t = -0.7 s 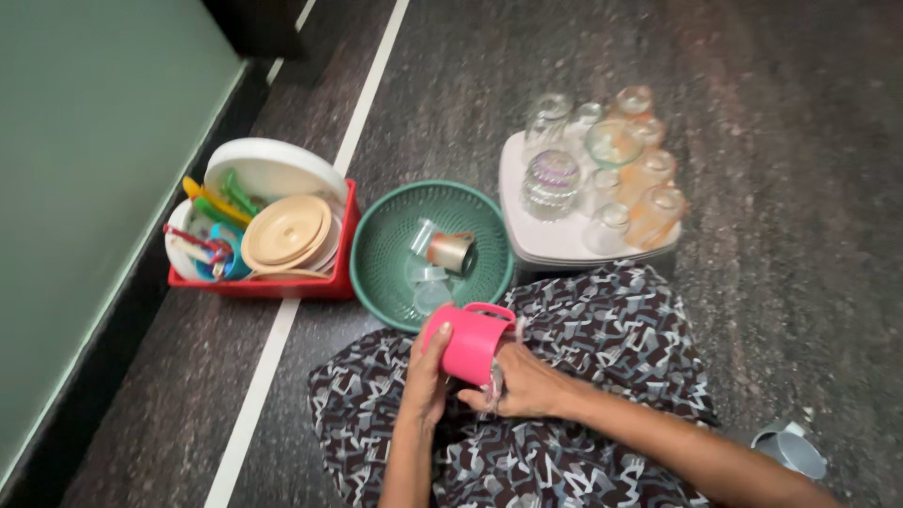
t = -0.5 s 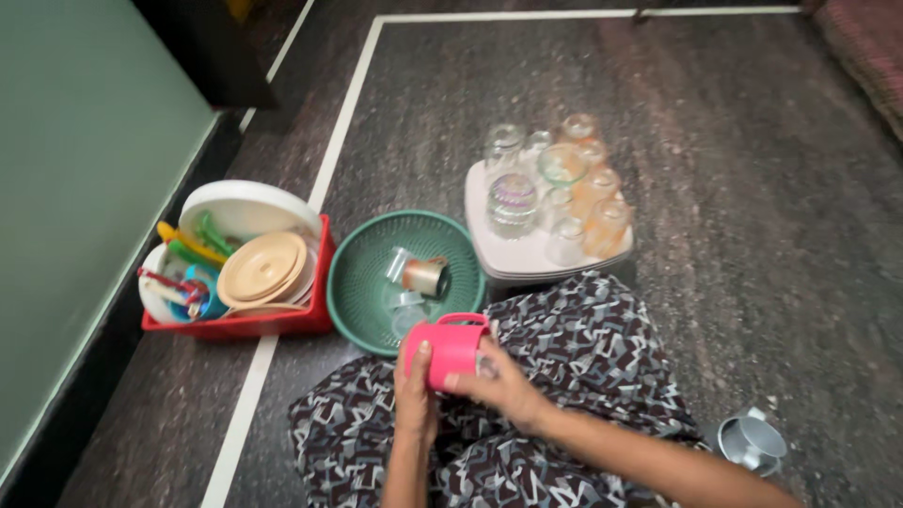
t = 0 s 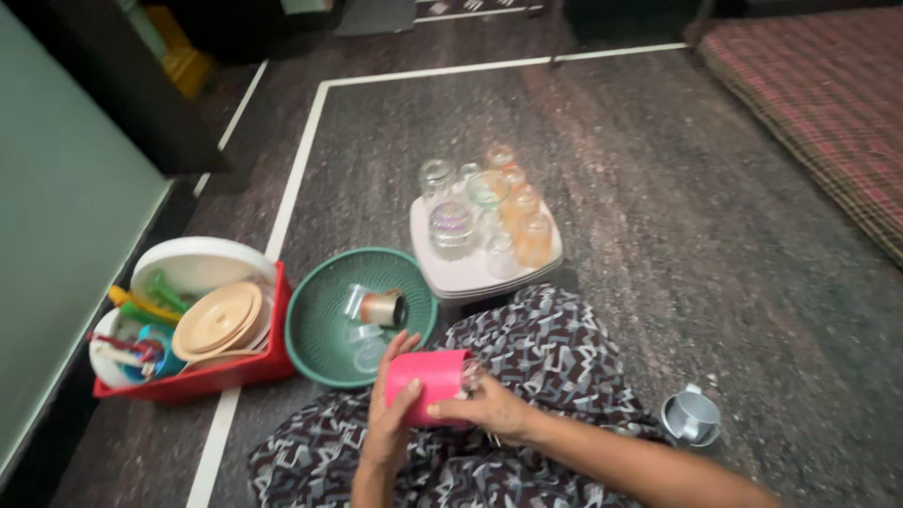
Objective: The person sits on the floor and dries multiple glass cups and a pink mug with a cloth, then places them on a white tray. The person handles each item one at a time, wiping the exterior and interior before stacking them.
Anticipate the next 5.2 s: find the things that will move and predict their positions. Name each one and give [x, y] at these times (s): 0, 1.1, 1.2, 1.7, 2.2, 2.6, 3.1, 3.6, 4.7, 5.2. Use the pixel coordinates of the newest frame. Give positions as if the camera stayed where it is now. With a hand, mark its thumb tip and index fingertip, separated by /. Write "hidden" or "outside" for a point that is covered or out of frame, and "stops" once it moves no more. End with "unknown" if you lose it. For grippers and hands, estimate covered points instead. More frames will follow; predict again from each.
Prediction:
pink plastic mug: [427, 387] [351, 303] [353, 309] [350, 294] [362, 294] [360, 302] [335, 283] [361, 293] [358, 318] [340, 302]
patterned drying cloth: [470, 377] [390, 334] [397, 339] [392, 330] [398, 314] [392, 334] [363, 287] [391, 260] [425, 310] [441, 316]
left hand: [414, 380]/[402, 336] [340, 296]/[353, 275] [337, 291]/[356, 279] [341, 296]/[357, 290] [342, 295]/[359, 290] [339, 300]/[357, 294] [307, 300]/[341, 287] [358, 301]/[357, 284] [373, 328]/[349, 325] [387, 305]/[372, 291]
right hand: [437, 411]/[426, 384] [360, 361]/[344, 315] [375, 356]/[358, 326] [367, 336]/[360, 325] [372, 330]/[369, 318] [382, 329]/[372, 318] [363, 303]/[359, 275] [375, 264]/[371, 251] [417, 312]/[413, 290] [432, 322]/[427, 300]

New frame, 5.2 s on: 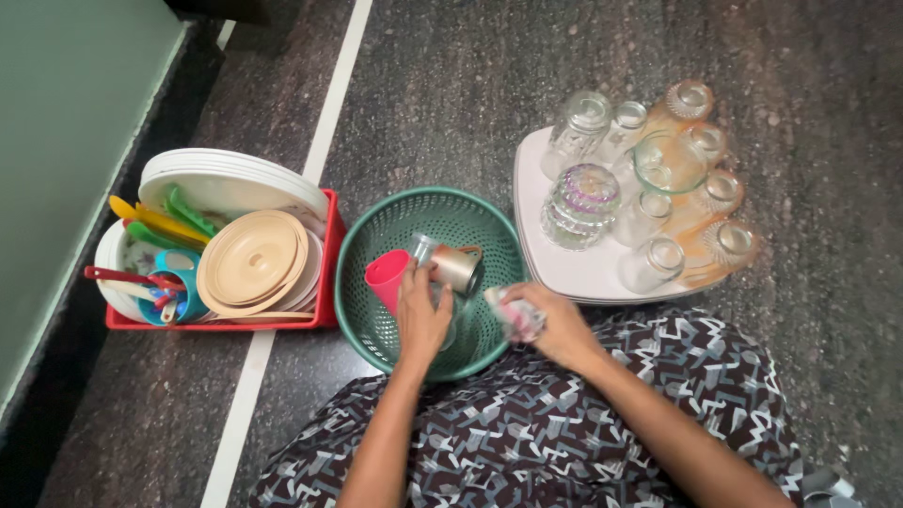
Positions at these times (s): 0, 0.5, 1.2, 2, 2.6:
patterned drying cloth: [516, 315] [427, 336] stops
small clear glass bowl: [670, 161] [656, 164] [485, 282] [487, 290] [523, 275]
left hand: [446, 286]/[428, 263] [572, 232]/[538, 186] [459, 268]/[479, 254] [472, 281]/[484, 268] [507, 260]/[525, 252]
right hand: [509, 329]/[505, 297] [630, 225]/[649, 190] [527, 277]/[539, 226] [564, 213]/[604, 159] [573, 203]/[600, 159]

